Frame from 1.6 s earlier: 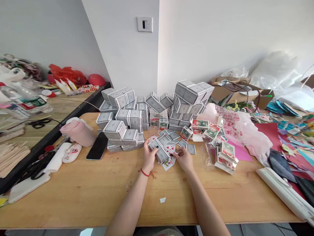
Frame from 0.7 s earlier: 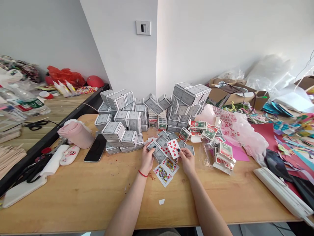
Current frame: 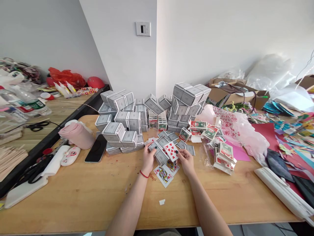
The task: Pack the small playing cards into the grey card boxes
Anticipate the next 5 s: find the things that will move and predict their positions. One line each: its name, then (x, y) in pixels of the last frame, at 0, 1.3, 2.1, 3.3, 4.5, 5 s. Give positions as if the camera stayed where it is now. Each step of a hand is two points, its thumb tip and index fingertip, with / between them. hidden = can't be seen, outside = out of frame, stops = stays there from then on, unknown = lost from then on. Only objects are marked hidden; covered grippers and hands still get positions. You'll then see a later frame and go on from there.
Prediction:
grey folded-card box: (160, 151) (161, 151) (166, 157) stops
left hand: (156, 149)/(153, 143) (156, 148)/(153, 144) (160, 153)/(161, 145) stops
right hand: (178, 152)/(178, 153) (178, 153)/(178, 154) (180, 150)/(180, 151) (179, 151)/(178, 149) (177, 151)/(175, 149) (175, 149)/(173, 148)

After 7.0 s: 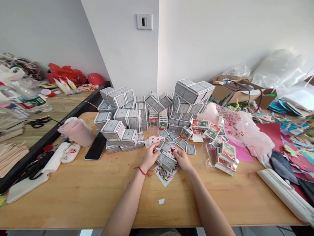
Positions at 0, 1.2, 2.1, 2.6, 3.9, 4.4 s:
grey folded-card box: (166, 157) (166, 156) (163, 143) stops
left hand: (161, 152)/(161, 143) (160, 149)/(160, 144) (155, 150)/(155, 141) (156, 151)/(157, 144) (159, 152)/(160, 149) (159, 151)/(160, 148)
right hand: (172, 151)/(173, 157) (173, 152)/(176, 159) (170, 147)/(174, 141) (170, 149)/(172, 148) (170, 150)/(175, 151) (171, 148)/(175, 150)

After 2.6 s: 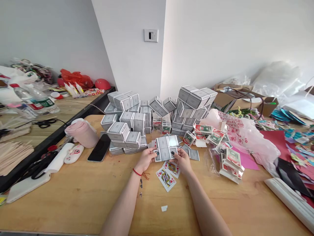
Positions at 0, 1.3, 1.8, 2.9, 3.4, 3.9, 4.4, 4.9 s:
ten of hearts playing card: (173, 152) (175, 154) (175, 153) (174, 152) (174, 154) (181, 150) (176, 149) (176, 149)
right hand: (174, 153)/(176, 152) (174, 154)/(178, 156) (175, 152)/(178, 154) (174, 153)/(176, 155) (172, 154)/(174, 155) (182, 151)/(186, 153) (179, 151)/(183, 153) (179, 151)/(182, 153)

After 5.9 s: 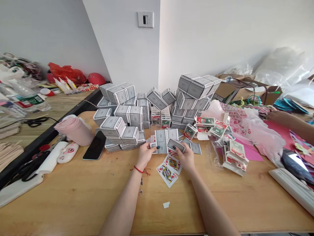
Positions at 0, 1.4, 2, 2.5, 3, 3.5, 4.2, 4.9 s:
grey folded-card box: (163, 140) (166, 144) (167, 145) (167, 144) (167, 144) (167, 143) (168, 143) (166, 158)
ten of hearts playing card: (176, 146) (173, 152) hidden hidden hidden hidden hidden (172, 152)
left hand: (159, 148)/(157, 146) (162, 150)/(159, 148) (164, 151)/(161, 150) (163, 149)/(161, 146) (162, 150)/(162, 151) (163, 150)/(163, 151) (163, 150)/(163, 149) (159, 145)/(158, 140)
right hand: (176, 148)/(177, 146) (171, 151)/(174, 157) (172, 150)/(173, 155) (171, 150)/(174, 155) (173, 148)/(174, 154) (174, 149)/(174, 154) (175, 147)/(175, 153) (174, 150)/(173, 148)

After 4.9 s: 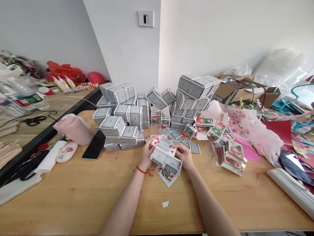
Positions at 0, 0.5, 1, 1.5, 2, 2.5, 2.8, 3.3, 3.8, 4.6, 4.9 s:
grey folded-card box: (165, 157) (159, 162) (159, 155) (159, 146) (158, 143) (156, 141) (154, 138) (155, 137) (159, 139) stops
left hand: (159, 145)/(158, 140) (157, 144)/(162, 146) unknown
right hand: (174, 150)/(172, 148) (170, 154)/(165, 154) (170, 152)/(167, 151) (174, 150)/(168, 148) (167, 152)/(166, 153) (168, 151)/(169, 143) (168, 152)/(166, 145) (162, 157)/(163, 147) (165, 150)/(164, 149) (168, 149)/(167, 157) (176, 147)/(176, 143)

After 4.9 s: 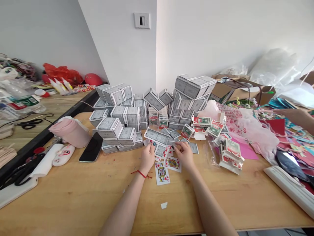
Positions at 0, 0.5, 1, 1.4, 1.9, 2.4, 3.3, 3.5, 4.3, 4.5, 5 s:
grey folded-card box: (157, 138) (163, 141) (165, 142) (163, 145) (164, 148) (163, 149) (162, 149) (161, 149) (159, 142) (157, 139) (157, 140)
red hearts number card: (172, 151) (171, 154) (172, 157) (173, 157) (175, 148) (175, 148) (176, 147) (176, 147) (182, 145) (180, 145) (175, 149)
left hand: (155, 146)/(157, 148) (160, 149)/(162, 146) (162, 151)/(162, 148) (164, 153)/(161, 160) (158, 150)/(159, 149) (158, 151)/(159, 145) (155, 151)/(156, 145) (155, 150)/(154, 143) (156, 147)/(154, 141) stops
right hand: (174, 147)/(174, 144) (174, 153)/(173, 150) (173, 151)/(173, 153) (175, 151)/(173, 151) (178, 146)/(177, 147) (179, 145)/(179, 146) (178, 146)/(178, 146) (180, 146)/(180, 146) (186, 147)/(185, 148) (184, 148)/(184, 147) (180, 149)/(180, 148)

